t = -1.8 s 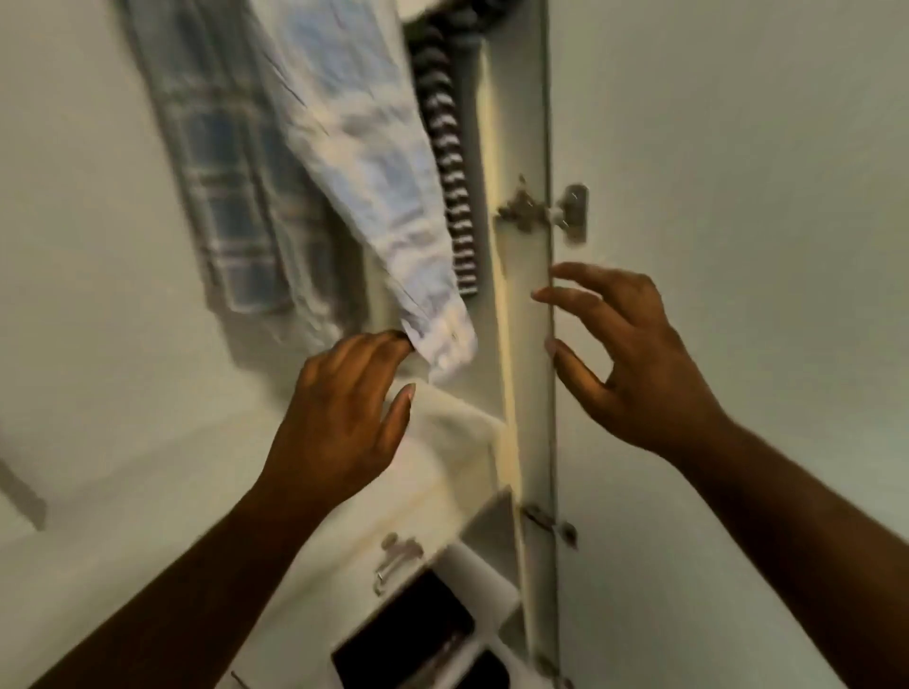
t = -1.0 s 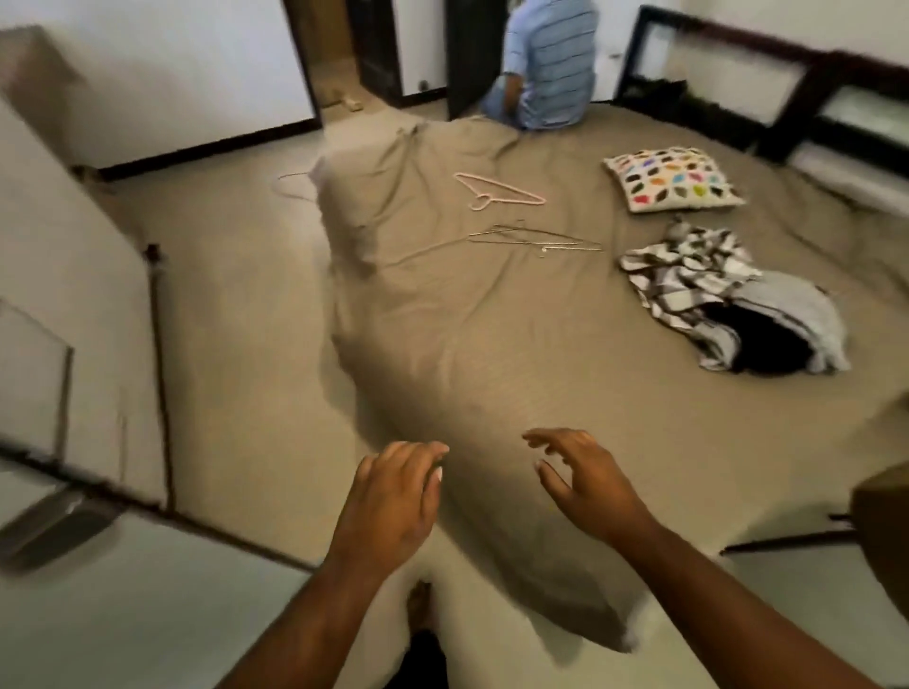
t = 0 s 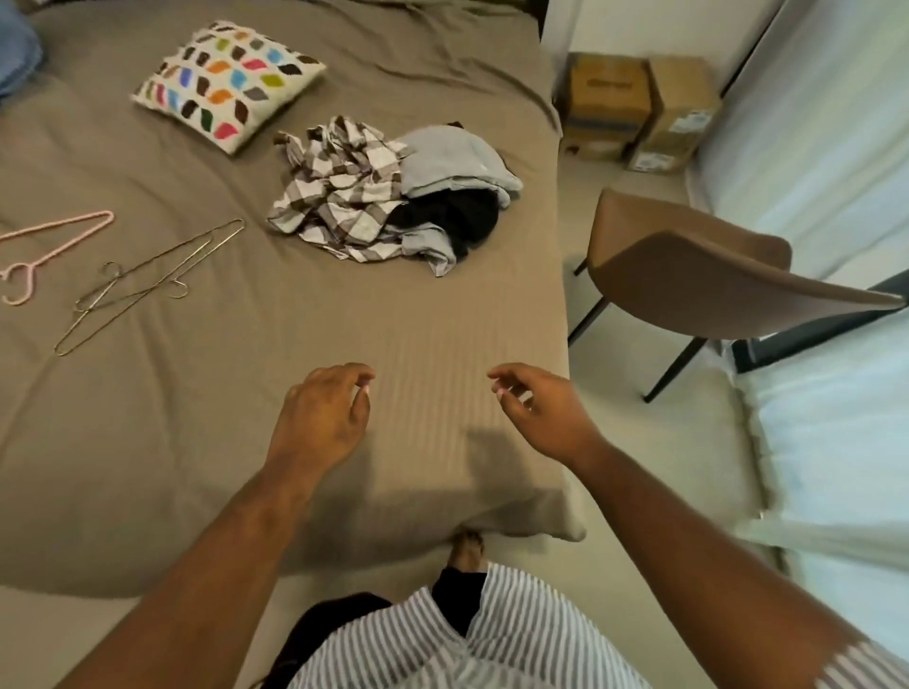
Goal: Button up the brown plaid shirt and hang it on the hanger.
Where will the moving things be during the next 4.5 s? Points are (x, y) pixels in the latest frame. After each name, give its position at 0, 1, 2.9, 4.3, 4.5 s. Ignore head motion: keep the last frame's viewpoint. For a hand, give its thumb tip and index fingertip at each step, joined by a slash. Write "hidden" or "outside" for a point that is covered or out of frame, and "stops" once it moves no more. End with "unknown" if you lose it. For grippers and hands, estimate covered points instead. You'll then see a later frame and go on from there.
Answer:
brown plaid shirt: (338, 189) (338, 189) (319, 365) (454, 404) (453, 401)
bundle of grey and black clothes: (452, 192) (414, 172) (266, 146) hidden (384, 178)
left hand: (360, 392)/(367, 375) (297, 323)/(307, 314) (246, 281)/(267, 278) unknown
right hand: (501, 393)/(489, 377) (395, 247)/(400, 243) (295, 263)/(267, 275) (443, 393)/(477, 383) (442, 388)/(470, 376)

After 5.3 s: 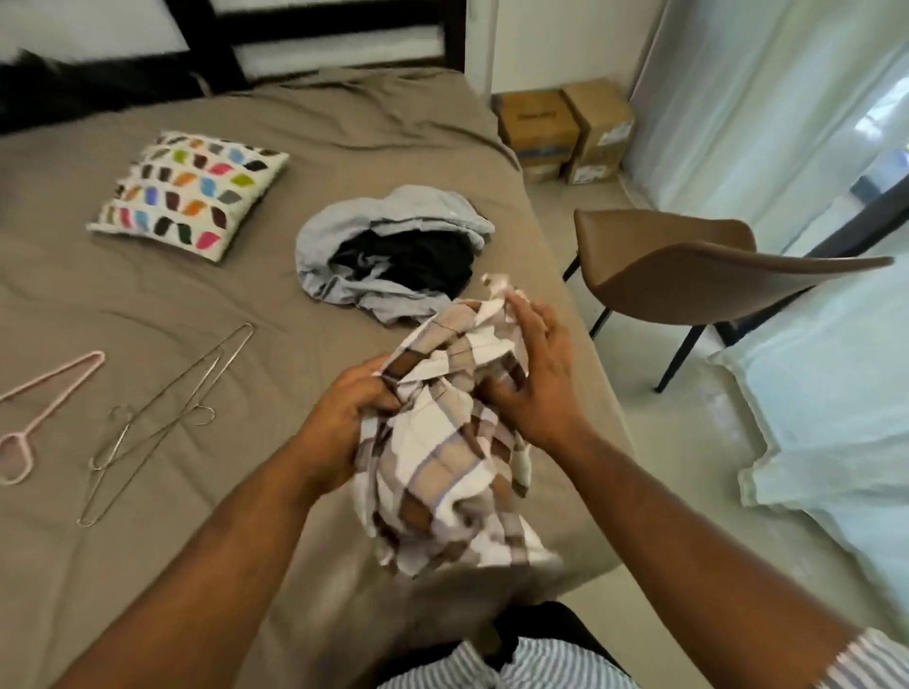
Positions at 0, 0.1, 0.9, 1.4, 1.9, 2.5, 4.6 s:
brown plaid shirt: (443, 433) (423, 463) (452, 450) (434, 421) (381, 363) (339, 374) (392, 433)
left hand: (406, 406)/(450, 379) (370, 394)/(388, 415) (399, 426)/(390, 382) (310, 348)/(300, 352) (57, 165)/(90, 190) (51, 169)/(83, 178) (233, 275)/(261, 272)
right hand: (478, 374)/(504, 299) (487, 368)/(471, 337) (401, 336)/(406, 340) (533, 265)/(514, 253) (487, 209)/(491, 168) (392, 341)/(380, 330) (475, 218)/(466, 218)

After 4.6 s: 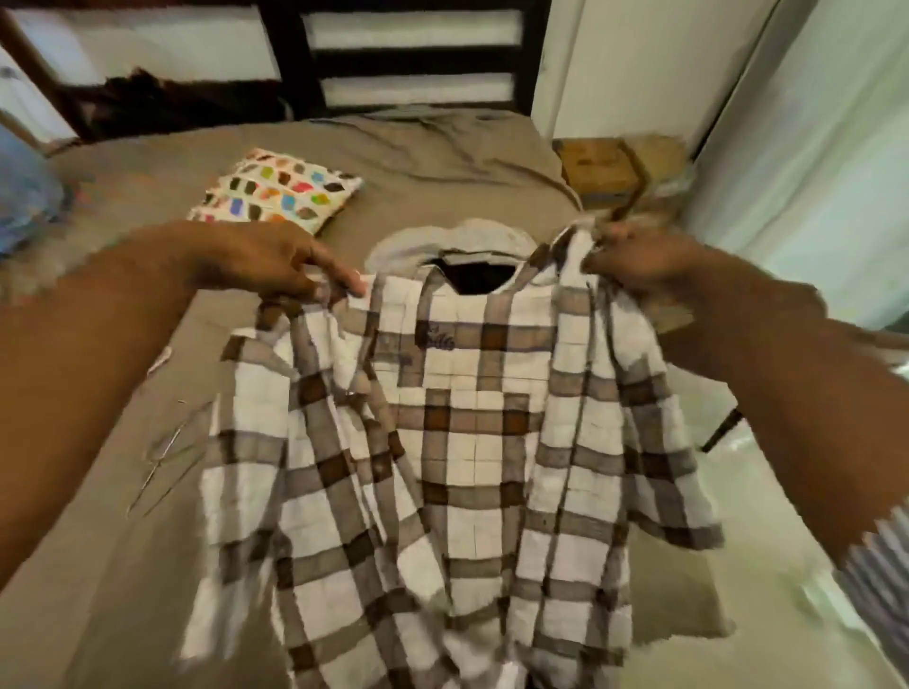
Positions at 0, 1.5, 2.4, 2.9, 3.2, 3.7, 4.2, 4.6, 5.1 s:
brown plaid shirt: (454, 469) (473, 455) (473, 455) (473, 455) (473, 455) (473, 455) (473, 455) (475, 465) (470, 463)
metal wire hanger: (163, 452) (163, 452) (163, 452) (138, 414) (156, 406) (450, 431) (544, 389) (570, 338) (508, 305)
left hand: (335, 295)/(362, 294) (388, 517)/(358, 491) (195, 499)/(197, 485) (212, 436)/(213, 432) (198, 419)/(200, 418) (431, 460)/(433, 469) (513, 448)/(508, 455) (418, 418)/(410, 393) (353, 358)/(354, 358)
right hand: (578, 261)/(567, 259) (588, 489)/(608, 463) (360, 529)/(355, 511) (343, 534)/(351, 508) (340, 533)/(346, 508) (481, 408)/(459, 404) (552, 421)/(540, 416) (570, 377)/(557, 371) (514, 350)/(503, 346)

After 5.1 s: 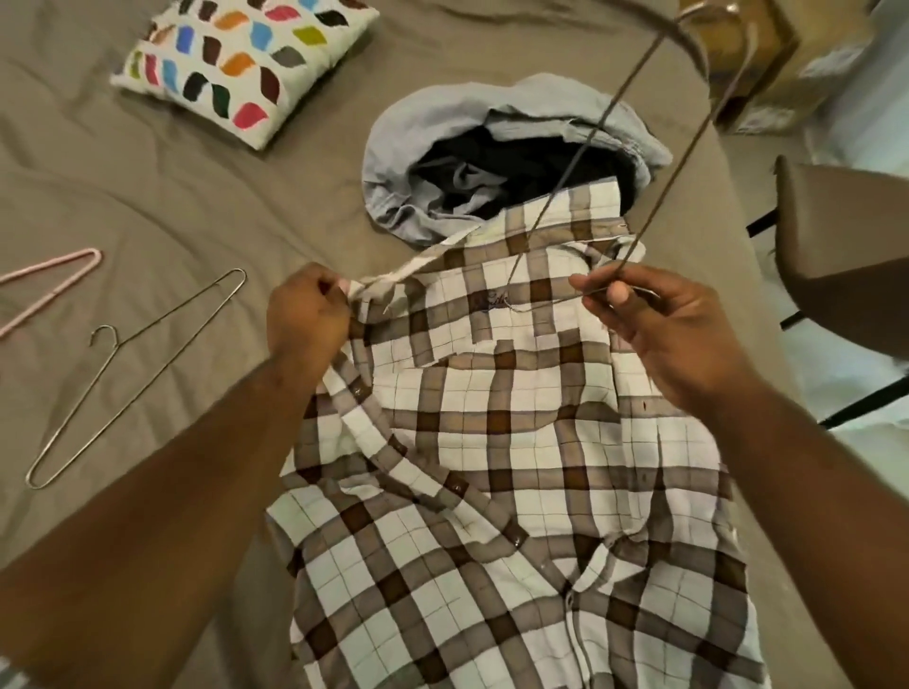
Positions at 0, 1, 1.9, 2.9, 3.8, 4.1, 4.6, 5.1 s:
brown plaid shirt: (504, 448) (493, 440) (516, 436) (497, 440) (465, 431) (469, 430) (473, 437) (472, 438)
metal wire hanger: (625, 192) (462, 293) (500, 268) (462, 289) (463, 322) stops
left hand: (336, 282)/(338, 283) (354, 277)/(361, 288) (470, 272)/(430, 263) (443, 279)/(427, 252) (518, 530)/(515, 521) (523, 535)/(516, 531) (535, 539)/(537, 535) (523, 536)/(525, 531)
right hand: (614, 289)/(591, 279) (458, 249)/(460, 250) (598, 313)/(635, 297) (587, 269)/(592, 263) (633, 493)/(636, 510) (596, 527)/(607, 546) (558, 551)/(563, 523) (536, 547)/(541, 525)

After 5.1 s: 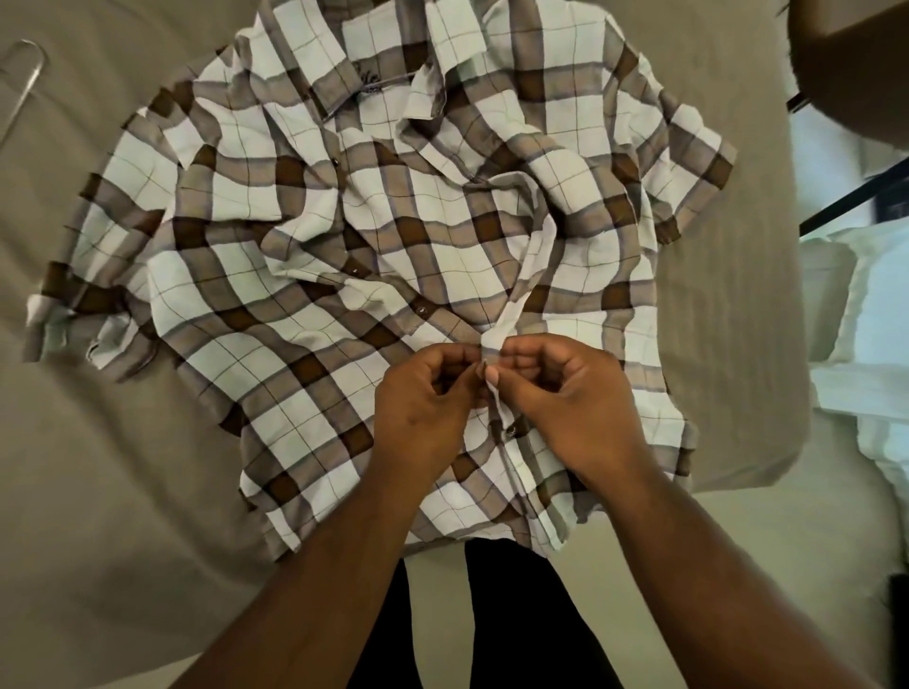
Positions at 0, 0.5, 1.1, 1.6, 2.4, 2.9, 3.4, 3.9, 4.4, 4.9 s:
brown plaid shirt: (419, 270) (417, 275) (419, 281) (417, 277) (414, 279) (416, 280) (414, 283) (410, 286) stops
left hand: (481, 362)/(484, 356) (477, 365)/(479, 359) (485, 356)/(482, 351) (478, 363)/(475, 339) (479, 368)/(475, 329) (431, 327)/(420, 333) (421, 335)/(419, 331) (418, 322)/(420, 316) (414, 320)/(415, 311) (417, 320)/(423, 313)
right hand: (496, 370)/(502, 346) (512, 366)/(508, 343) (493, 374)/(496, 356) (493, 377)/(498, 350) (499, 378)/(489, 372) (479, 309)/(496, 317) (472, 315)/(472, 313) (443, 332)/(444, 320) stops

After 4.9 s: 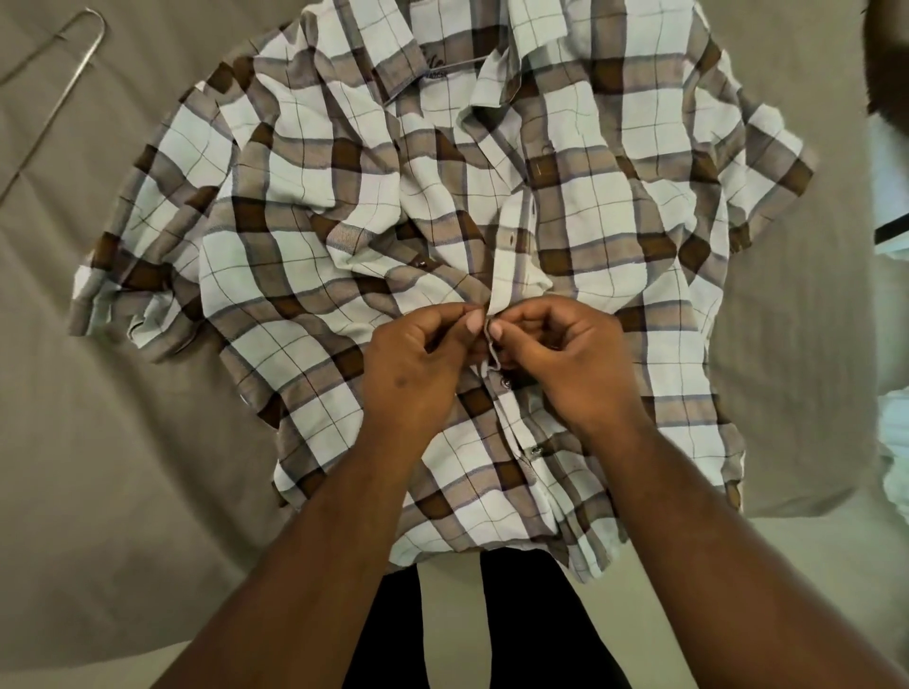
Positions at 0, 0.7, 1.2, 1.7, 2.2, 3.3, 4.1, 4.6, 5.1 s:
left hand: (475, 316)/(481, 309) (482, 325)/(472, 303) (475, 336)/(469, 319) (440, 279)/(437, 298) (431, 297)/(425, 293) (441, 266)/(446, 261) (452, 268)/(443, 257) (453, 295)/(445, 272) (466, 313)/(452, 295)
right hand: (498, 328)/(500, 322) (496, 326)/(491, 331) (504, 329)/(499, 333) (459, 283)/(487, 281) (496, 281)/(493, 270) (464, 275)/(465, 274) (477, 286)/(474, 281) (470, 298)/(477, 316) (490, 309)/(479, 321)

